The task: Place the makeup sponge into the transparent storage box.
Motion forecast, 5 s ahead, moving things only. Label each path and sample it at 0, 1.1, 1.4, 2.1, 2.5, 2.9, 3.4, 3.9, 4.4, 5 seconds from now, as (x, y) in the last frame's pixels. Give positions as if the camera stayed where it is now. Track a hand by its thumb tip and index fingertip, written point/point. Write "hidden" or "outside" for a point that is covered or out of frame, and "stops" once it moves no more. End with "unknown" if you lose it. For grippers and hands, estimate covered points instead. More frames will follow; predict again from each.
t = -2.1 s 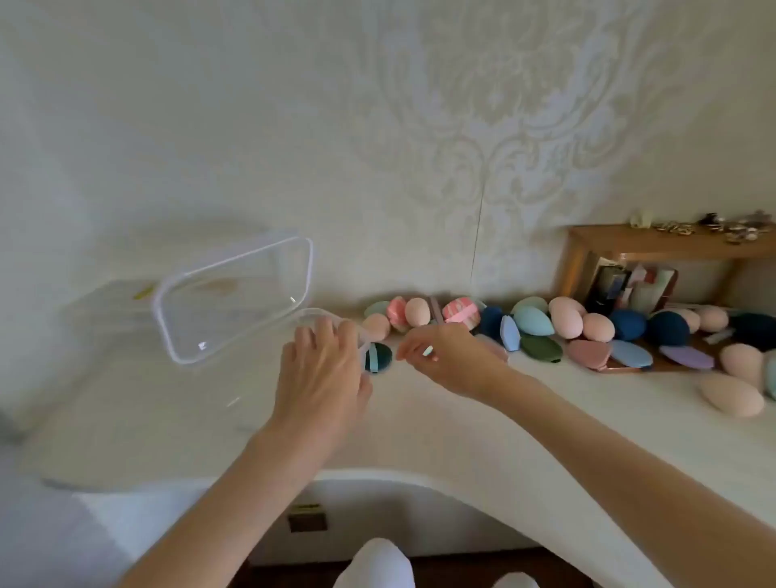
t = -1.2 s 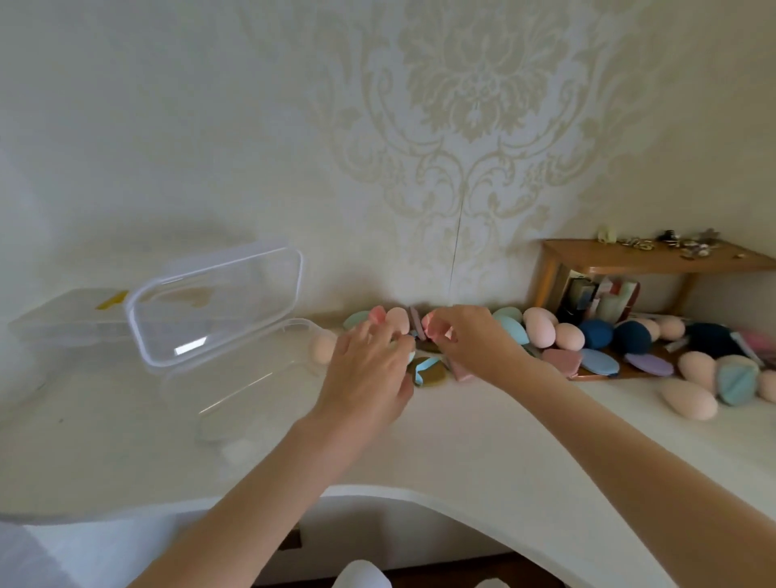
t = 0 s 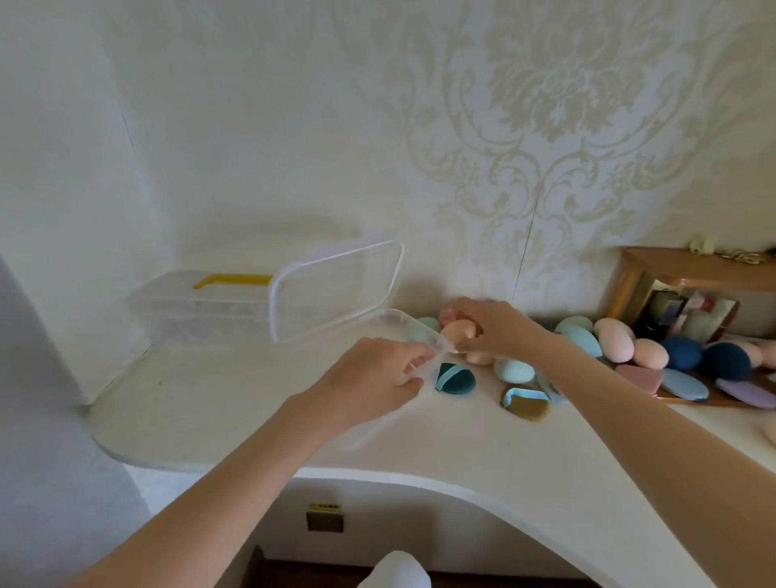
transparent storage box with hinged lid: (364, 364) (378, 348) (394, 337) stops
peach makeup sponge: (458, 333) (336, 361) (332, 357) (345, 355) (361, 348) (364, 342) hidden hidden hidden hidden
mint green makeup sponge: (427, 325) (427, 325) (427, 325) (455, 303) (439, 261) (393, 342) (391, 348) (391, 340) stops
peach-pink makeup sponge: (463, 321) (463, 321) (463, 321) (463, 321) (463, 321) (463, 321) (463, 321) (452, 316) (467, 262) (414, 334)
left hand: (425, 378)/(437, 351) (352, 364)/(349, 327) (326, 353)/(339, 336) (346, 355)/(353, 332) (364, 347)/(375, 320) (371, 343)/(381, 313) (399, 333)/(402, 306) (387, 337)/(396, 317) (384, 336)/(392, 308) (399, 337)/(397, 307)
right hand: (457, 341)/(451, 316) (343, 361)/(347, 356) (436, 288)/(423, 290) (446, 316)/(459, 297) (427, 260)/(452, 261) (396, 333)/(410, 349) (389, 331)/(403, 342) (459, 322)/(446, 309) (465, 250)/(478, 261) (414, 336)/(411, 321)

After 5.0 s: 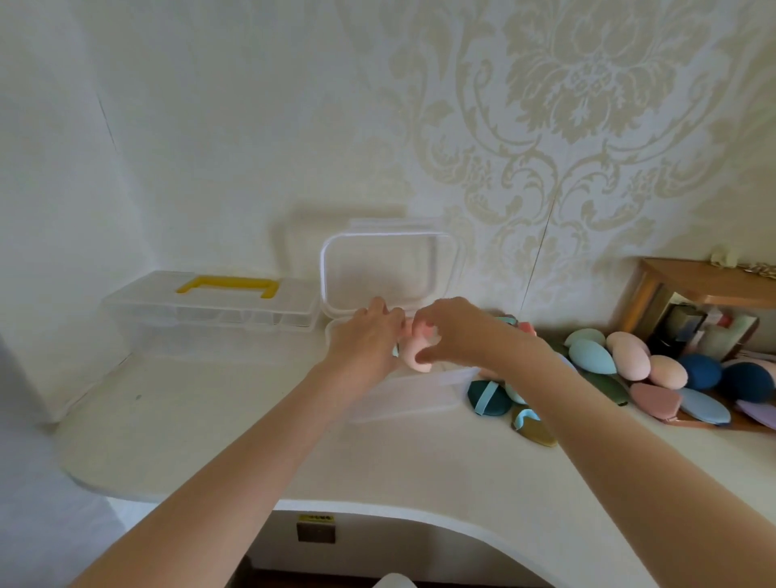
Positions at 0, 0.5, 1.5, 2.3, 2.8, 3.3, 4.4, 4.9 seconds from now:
peach makeup sponge: hidden hidden (380, 393) (380, 393) (380, 393) (380, 393) (371, 349) (414, 363)
mint green makeup sponge: (395, 350) (402, 354) hidden hidden (395, 365) (395, 365) (397, 346) (435, 357)
peach-pink makeup sponge: (418, 350) (431, 362) (423, 352) (418, 358) (416, 353) (471, 359) stops
mint green makeup sponge: (515, 392) (515, 392) (515, 392) (444, 345) (439, 354) hidden hidden hidden
left hand: (400, 351)/(398, 318) (408, 363)/(413, 323) (419, 347)/(435, 318) (409, 348)/(422, 336) (407, 349)/(419, 333) (415, 344)/(408, 325) (370, 330)/(377, 319) (415, 340)/(412, 330)
right hand: (417, 351)/(414, 333) (420, 335)/(418, 337) (506, 331)/(500, 334) (440, 352)/(417, 344) (438, 338)/(420, 327) (425, 342)/(399, 350) (430, 345)/(391, 352) (471, 362)/(424, 367)

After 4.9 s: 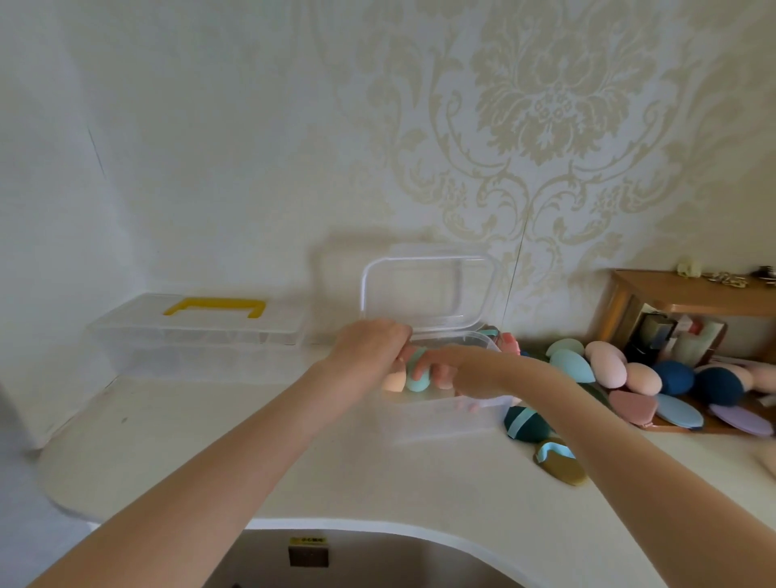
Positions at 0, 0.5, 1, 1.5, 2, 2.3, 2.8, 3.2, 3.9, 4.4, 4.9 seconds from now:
light aqua makeup sponge: (572, 366) (566, 366) (560, 366) (431, 366) (398, 385) (398, 405) stops
pale pink makeup sponge: (609, 369) (609, 369) (609, 369) (609, 369) (609, 369) (609, 369) (597, 370) (590, 371) (434, 396) (434, 398) (438, 393)
left hand: (398, 354)/(396, 345) (401, 349)/(408, 349) (406, 357)/(406, 352) (385, 345)/(401, 350) (387, 361)/(407, 352) (412, 375)/(418, 348) (407, 368)/(443, 358) (404, 374)/(445, 364) (414, 383)/(431, 346) (441, 383)/(441, 353) (431, 390)/(447, 379)
right hand: (453, 374)/(408, 381) (514, 313)/(480, 324) (571, 361)/(551, 336) (419, 349)/(410, 354) (398, 389)/(401, 369) (395, 392)/(392, 378) (537, 322)/(529, 329) (581, 375)/(574, 359) (426, 389)/(433, 381) (435, 381)/(444, 386) (567, 350)/(562, 350)

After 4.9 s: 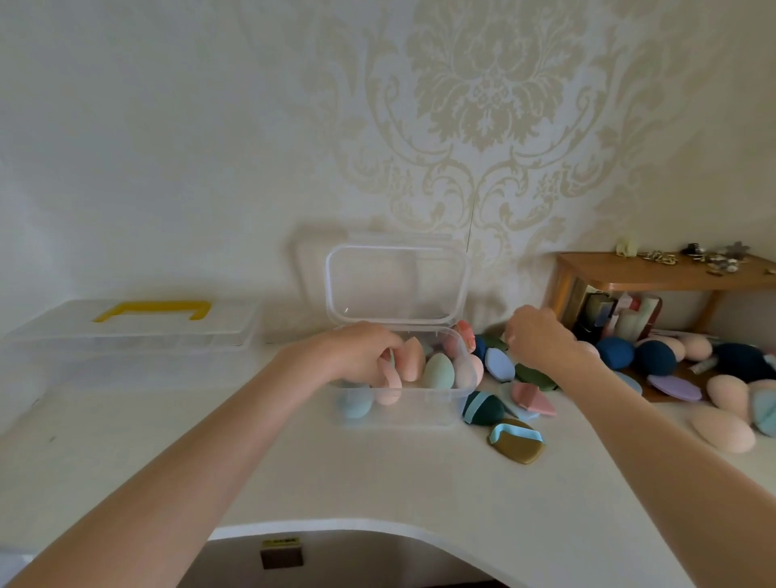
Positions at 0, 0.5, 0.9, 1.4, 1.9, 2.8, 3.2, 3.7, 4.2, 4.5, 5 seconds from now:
pale green makeup sponge: (512, 336) (463, 350) (414, 365) (410, 392) (414, 393) (415, 391) (408, 388) stops
pale pink makeup sponge: (553, 337) (553, 337) (553, 337) (553, 337) (553, 337) (553, 337) (553, 337) (553, 337) (513, 358) (488, 371) (444, 393)
left hand: (383, 382)/(400, 369) (383, 367)/(391, 354) (355, 363)/(372, 358) (354, 373)/(365, 370) (350, 363)/(368, 353) (386, 380)/(377, 365) (375, 374)/(379, 360) (411, 372)/(409, 362) (413, 375)/(422, 370) stops
right hand: (516, 333)/(512, 333) (511, 306)/(515, 299) (400, 371)/(396, 355) (378, 380)/(377, 374) (376, 380)/(390, 371) (385, 370)/(394, 372) (387, 372)/(399, 369) (394, 375)/(411, 358) (550, 349)/(540, 342) (512, 318)/(502, 306) (444, 377)/(422, 379)

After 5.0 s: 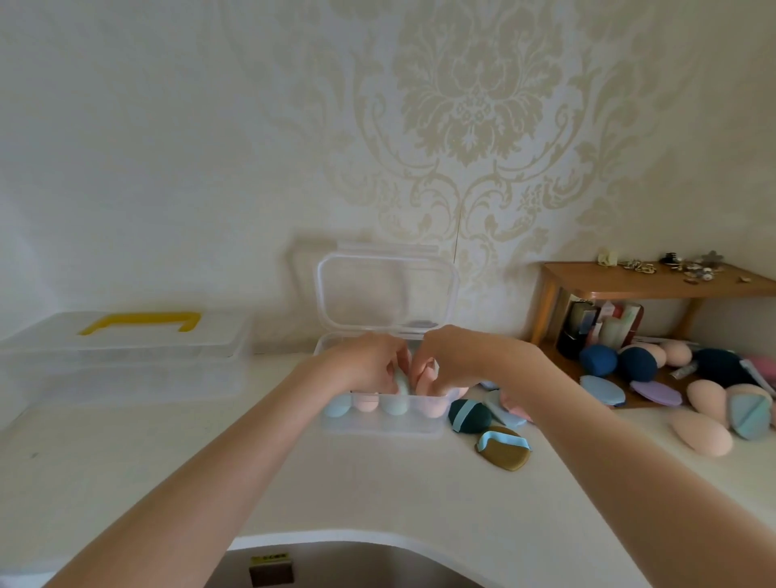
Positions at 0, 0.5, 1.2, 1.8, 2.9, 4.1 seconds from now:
peach-pink makeup sponge: (564, 363) (564, 363) (550, 425) (412, 359) (346, 398) (347, 415)
left hand: (399, 384)/(412, 376) (437, 381)/(412, 387) (431, 397)/(425, 388) (409, 373)/(413, 355) (343, 363)/(344, 367) (381, 349)/(387, 354)
right hand: (433, 385)/(411, 387) (447, 358)/(445, 350) (522, 416)/(518, 390) (408, 345)/(402, 356) (332, 382)/(344, 378) (403, 338)/(403, 349)

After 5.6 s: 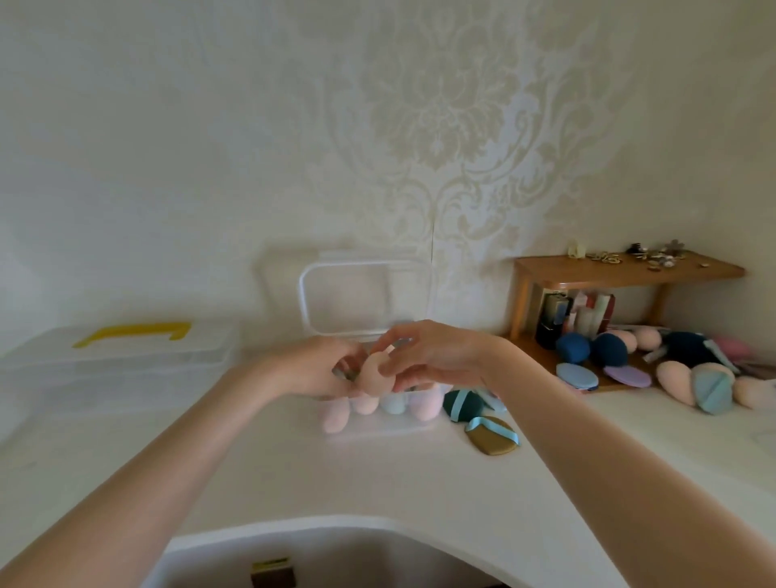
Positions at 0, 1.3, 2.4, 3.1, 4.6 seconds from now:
beige teardrop makeup sponge: (376, 373) (358, 408) stops
dark blue makeup sponge: (572, 347) (572, 347) (554, 349) (390, 375) (384, 401)
left hand: (366, 394)/(372, 381) (374, 333)/(383, 335) (466, 345)/(476, 348) (377, 393)/(383, 386) (366, 372)/(364, 378)
right hand: (382, 375)/(370, 358) (375, 367)/(374, 370) (562, 362)/(554, 327) (385, 365)/(370, 358) (402, 370)/(398, 365)

